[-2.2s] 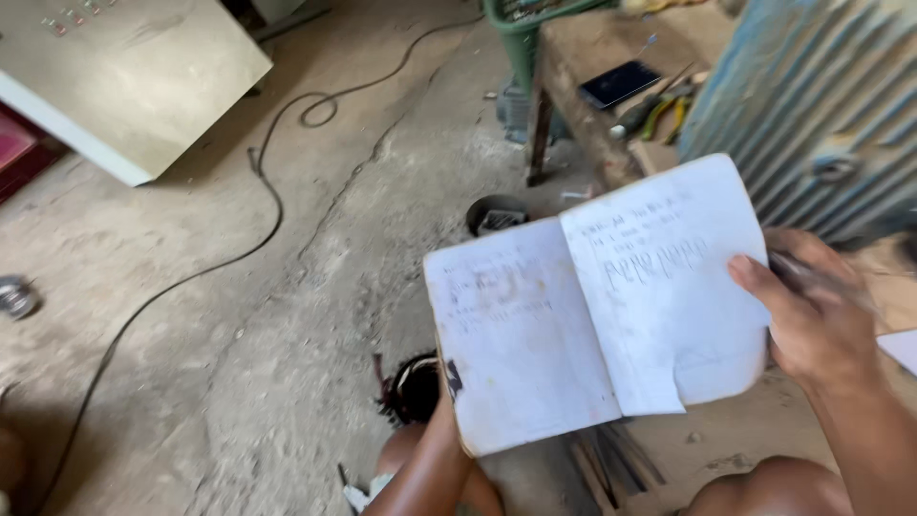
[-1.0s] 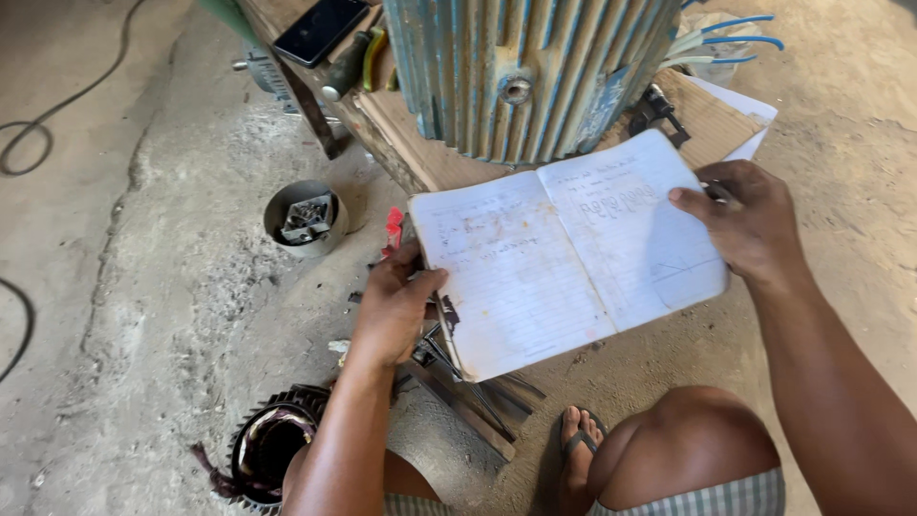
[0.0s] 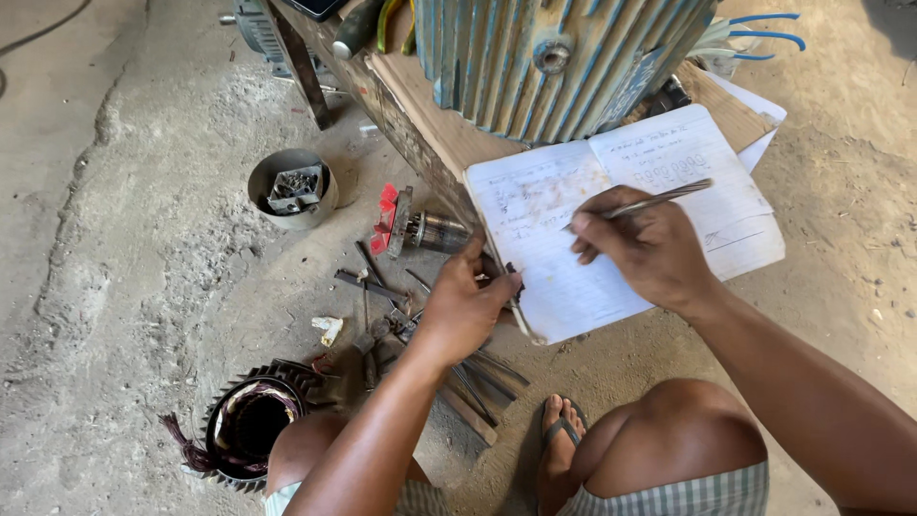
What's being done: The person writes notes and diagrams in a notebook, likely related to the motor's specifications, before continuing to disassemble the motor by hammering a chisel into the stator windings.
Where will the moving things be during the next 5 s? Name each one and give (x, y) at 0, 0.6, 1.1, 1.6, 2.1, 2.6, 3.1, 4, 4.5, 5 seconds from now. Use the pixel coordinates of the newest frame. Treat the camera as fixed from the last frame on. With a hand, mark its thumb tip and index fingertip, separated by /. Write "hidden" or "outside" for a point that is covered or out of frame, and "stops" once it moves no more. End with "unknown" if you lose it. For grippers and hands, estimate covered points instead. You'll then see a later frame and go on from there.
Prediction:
open worn notebook: (619, 222) (624, 212) (625, 213) (626, 206) (629, 206) (627, 203) (632, 199) (623, 193) (620, 191) (620, 185)
ballpoint pen: (645, 204) (578, 206) (580, 208) (587, 209) (592, 210) (591, 206) (595, 200) (607, 213) (612, 212) (612, 204)
right hand: (577, 221)/(577, 220) (528, 236)/(533, 233) (530, 234)/(535, 230) (537, 230)/(541, 229) (536, 229)/(541, 226) (538, 230)/(546, 229) (543, 230)/(548, 228) (551, 228)/(556, 224) (558, 225)/(562, 225) (561, 227)/(565, 227)

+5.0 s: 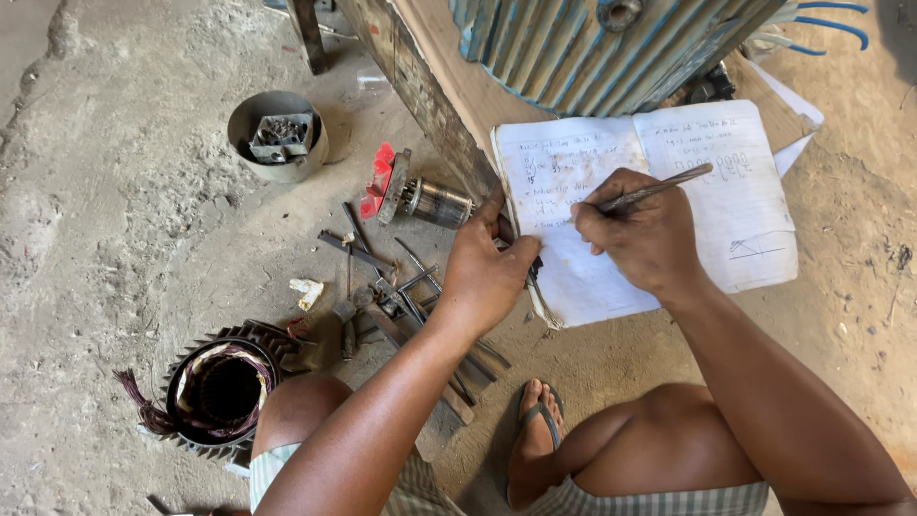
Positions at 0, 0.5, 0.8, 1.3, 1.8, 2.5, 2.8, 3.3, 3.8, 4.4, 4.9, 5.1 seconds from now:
open worn notebook: (656, 172) (641, 167) (636, 167) (637, 164) (638, 164) (637, 162) (636, 159) (635, 160) (648, 164) (657, 186) (648, 168) (648, 168)
ballpoint pen: (645, 192) (634, 186) (635, 188) (638, 188) (639, 187) (648, 185) (651, 187) (678, 176) (630, 187) (619, 194) (628, 189) (630, 191)
right hand: (584, 210)/(588, 211) (573, 209)/(579, 209) (576, 208)/(581, 207) (577, 205)/(584, 208) (579, 208)/(583, 208) (587, 210)/(593, 211) (588, 203)/(595, 205) (604, 191)/(610, 193) (566, 215)/(572, 215) (561, 218)/(568, 219) (570, 215)/(576, 217) (569, 216)/(576, 217)

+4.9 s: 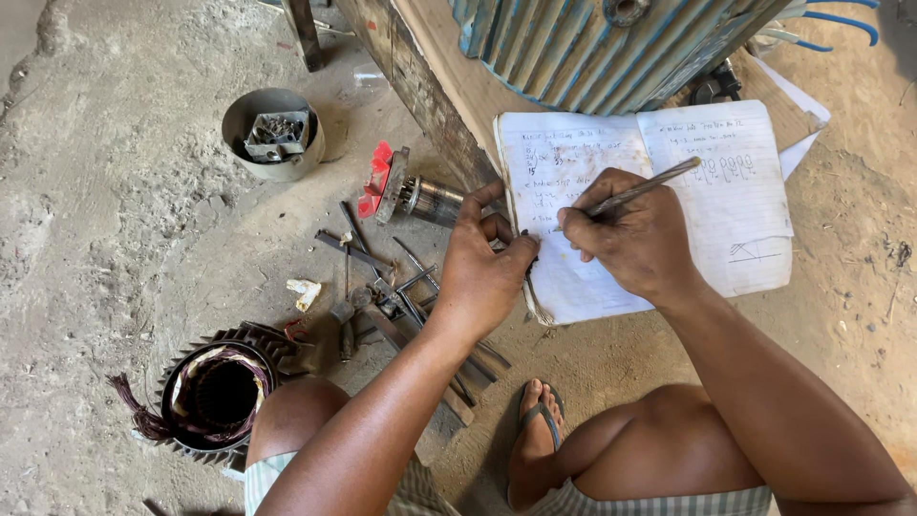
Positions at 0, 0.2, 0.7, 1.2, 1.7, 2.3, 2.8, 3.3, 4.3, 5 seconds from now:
ballpoint pen: (633, 191) (635, 192) (638, 198) (656, 198) (657, 194) (664, 194) (660, 197) (676, 193) (662, 194) (688, 190)
right hand: (573, 217)/(579, 218) (573, 217)/(580, 219) (577, 214)/(585, 214) (590, 213)/(597, 213) (592, 212)/(599, 215) (596, 214)/(603, 220) (594, 222)/(601, 222) (605, 212)/(615, 215) (596, 208)/(605, 215) (618, 204)/(623, 213)

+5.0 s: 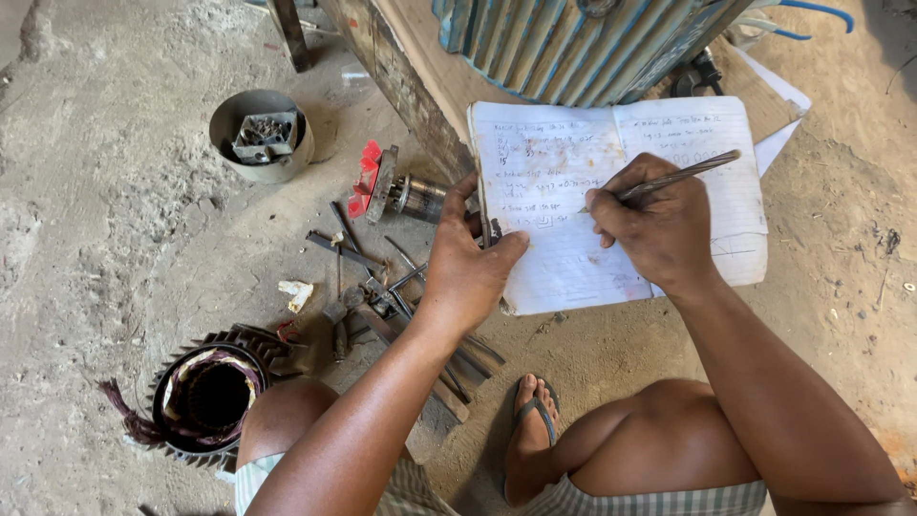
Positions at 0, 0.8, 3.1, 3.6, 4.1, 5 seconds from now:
open worn notebook: (620, 169) (647, 205) (490, 466) hidden hidden hidden
ballpoint pen: (666, 179) (733, 202) hidden hidden hidden hidden
left hand: (522, 232)/(481, 177) (503, 238)/(478, 180) outside (98, 479)/(85, 452) (138, 415)/(108, 393) (203, 459)/(210, 460)
right hand: (599, 195)/(604, 203) (694, 169)/(667, 156) unknown

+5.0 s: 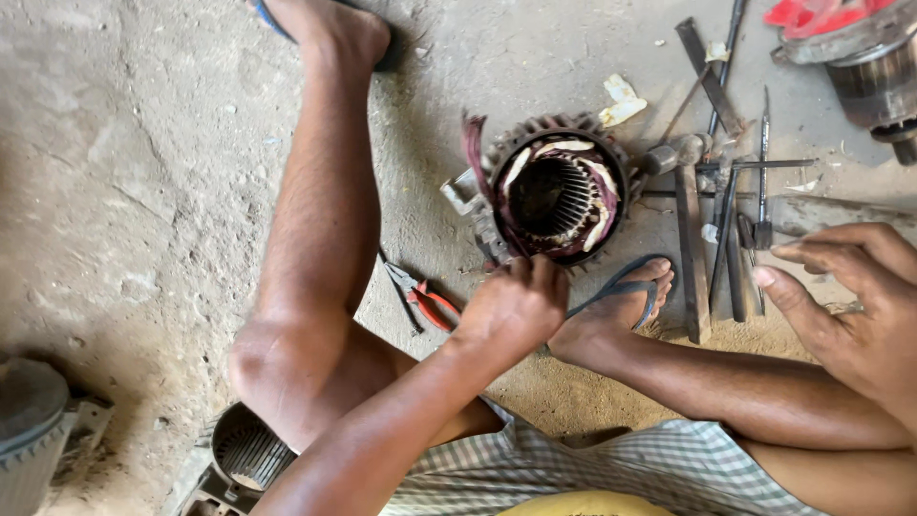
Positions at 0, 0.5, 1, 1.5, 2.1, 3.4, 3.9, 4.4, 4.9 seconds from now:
left hand: (541, 282)/(545, 287) (504, 256)/(535, 219) (516, 210)/(517, 193) (496, 181)/(502, 177) (497, 220)/(498, 187) (508, 211)/(507, 210) stops
right hand: (765, 271)/(782, 246) (699, 269)/(718, 241) (759, 267)/(771, 244) (811, 265)/(819, 248) (609, 257)/(601, 230) (526, 198)/(527, 174) (515, 196)/(520, 176) (521, 191)/(520, 173) (514, 171)/(526, 151)

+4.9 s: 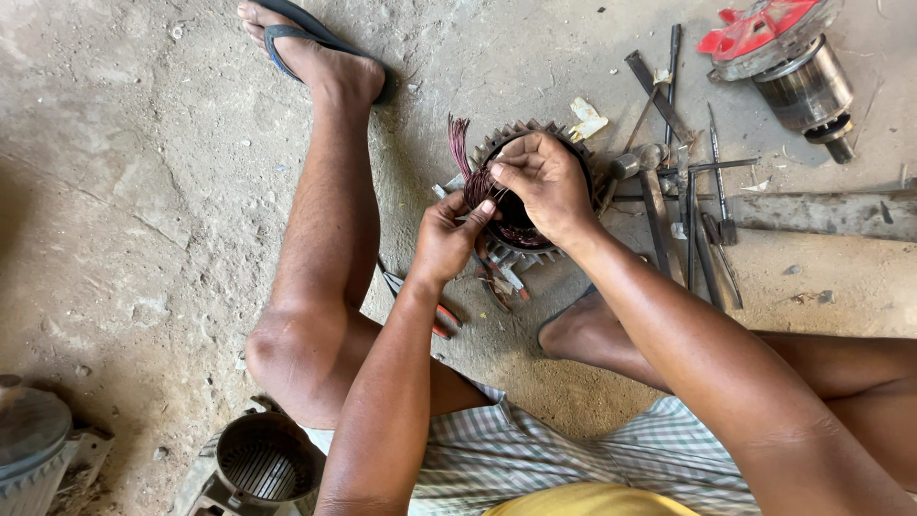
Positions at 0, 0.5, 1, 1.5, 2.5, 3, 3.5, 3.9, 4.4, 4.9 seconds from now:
right hand: (496, 168)/(505, 151) (525, 189)/(523, 168) (521, 190)/(508, 170) (523, 237)/(523, 226) (500, 184)/(498, 169) (504, 174)/(503, 170) (506, 169)/(504, 166) (504, 172)/(495, 154) (490, 178)/(485, 160) (506, 184)/(502, 176)

